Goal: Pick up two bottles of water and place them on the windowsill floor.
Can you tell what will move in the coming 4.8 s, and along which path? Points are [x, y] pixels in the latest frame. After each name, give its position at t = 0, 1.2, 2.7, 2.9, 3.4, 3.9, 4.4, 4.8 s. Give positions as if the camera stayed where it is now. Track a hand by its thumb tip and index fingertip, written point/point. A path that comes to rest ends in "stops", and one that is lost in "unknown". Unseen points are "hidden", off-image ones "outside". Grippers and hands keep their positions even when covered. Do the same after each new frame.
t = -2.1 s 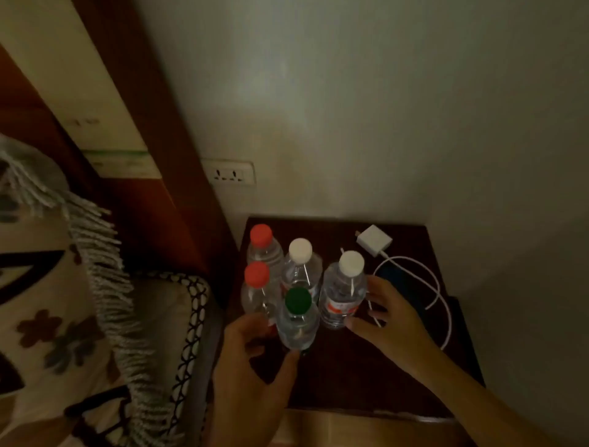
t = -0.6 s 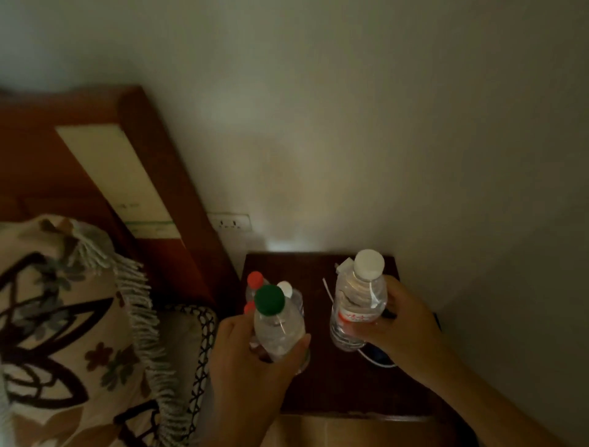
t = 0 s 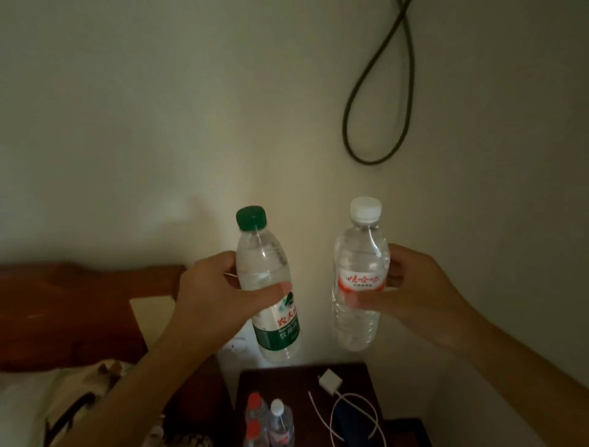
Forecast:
green-capped water bottle: [268, 288] [301, 237] hidden hidden hidden hidden hidden hidden
white-capped water bottle: [360, 276] [427, 229] hidden hidden hidden hidden hidden hidden
left hand: [285, 286]/[267, 266] [324, 231]/[313, 213] unknown
right hand: [346, 303]/[351, 263] [413, 255]/[411, 211] unknown

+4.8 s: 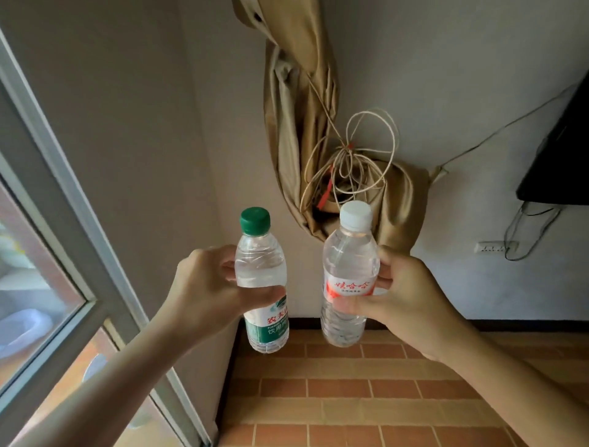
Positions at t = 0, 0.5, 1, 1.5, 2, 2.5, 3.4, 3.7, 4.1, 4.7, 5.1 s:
green-capped water bottle: [262, 283] [270, 243] [272, 326] [274, 384] [272, 402] [272, 403] [273, 365] [273, 365] hidden hidden hidden
white-capped water bottle: [349, 277] [312, 255] [300, 324] [296, 382] [289, 402] [287, 407] [284, 375] [284, 375] hidden hidden hidden
left hand: [281, 293]/[272, 263] [276, 274]/[270, 256] [277, 339]/[270, 325] [279, 393]/[271, 383] [278, 415]/[272, 401] [279, 416]/[273, 402] [269, 351]/[272, 332] [281, 282]/[287, 261] [320, 210]/[334, 184] [394, 223]/[414, 196] [534, 296]/[583, 263]
right hand: [335, 304]/[338, 256] [307, 276]/[314, 258] [297, 339]/[300, 323] [293, 394]/[296, 380] [285, 415]/[289, 401] [283, 420]/[286, 404] [296, 353]/[292, 335] [317, 289]/[312, 266] [372, 212]/[357, 181] [450, 230]/[448, 200] outside

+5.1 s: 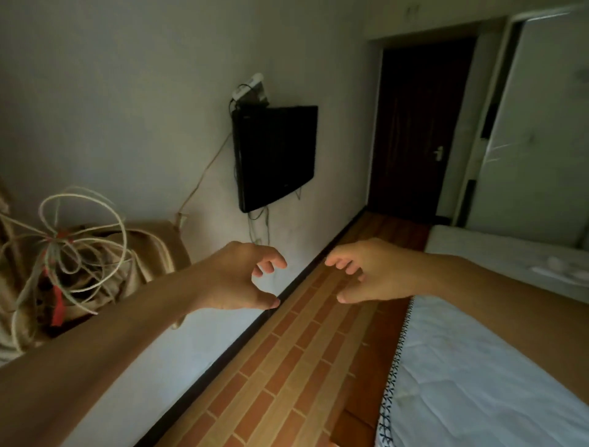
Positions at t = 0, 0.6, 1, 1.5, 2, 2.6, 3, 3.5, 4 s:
left hand: [281, 301]/[289, 263] outside outside unknown
right hand: [336, 298]/[321, 259] outside unknown

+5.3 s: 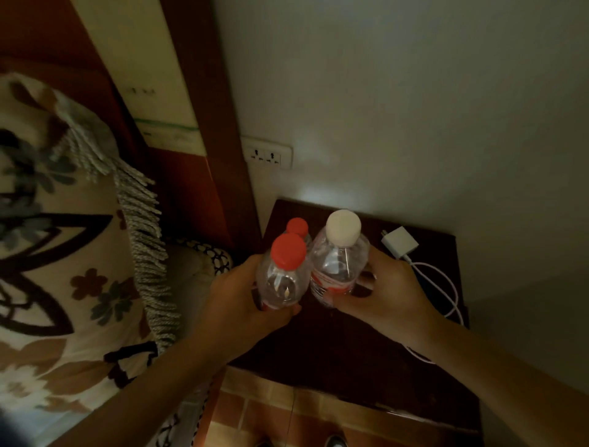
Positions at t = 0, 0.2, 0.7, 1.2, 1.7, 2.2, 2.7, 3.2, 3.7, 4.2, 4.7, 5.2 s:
red-capped water bottle: [283, 274] [286, 242] hidden hidden hidden hidden hidden hidden hidden hidden hidden hidden
white-capped water bottle: [336, 261] [379, 225] hidden hidden hidden hidden hidden hidden hidden hidden hidden hidden
left hand: [298, 309]/[284, 267] [307, 290]/[288, 232] unknown
right hand: [326, 293]/[333, 248] [361, 270]/[371, 208] unknown

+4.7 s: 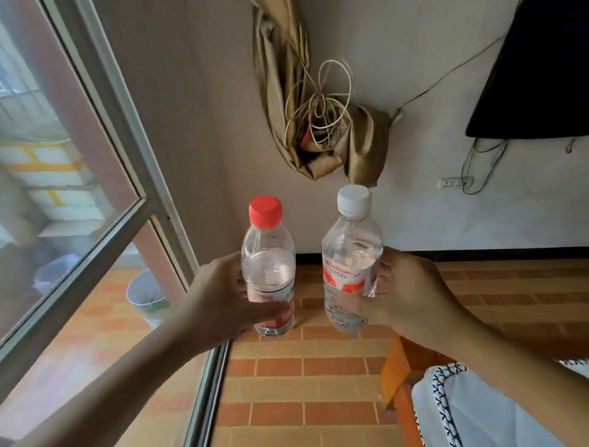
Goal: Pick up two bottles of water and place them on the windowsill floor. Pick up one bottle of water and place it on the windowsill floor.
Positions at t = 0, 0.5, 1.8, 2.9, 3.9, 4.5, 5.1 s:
red-capped water bottle: [269, 268] [297, 179] [283, 281] [277, 326] [282, 295] hidden hidden
white-capped water bottle: [351, 260] [339, 176] [300, 278] [290, 326] [288, 296] hidden hidden
left hand: [289, 312]/[275, 276] [308, 206]/[300, 192] [292, 291]/[286, 282] [283, 332]/[279, 324] [271, 288]/[270, 279] [306, 150]/[306, 140] [367, 113]/[371, 99]
right hand: [337, 303]/[339, 257] [332, 198]/[334, 181] [297, 288]/[298, 278] [287, 333]/[289, 322] [294, 286]/[290, 278] [326, 157]/[319, 143] [386, 116]/[381, 98]

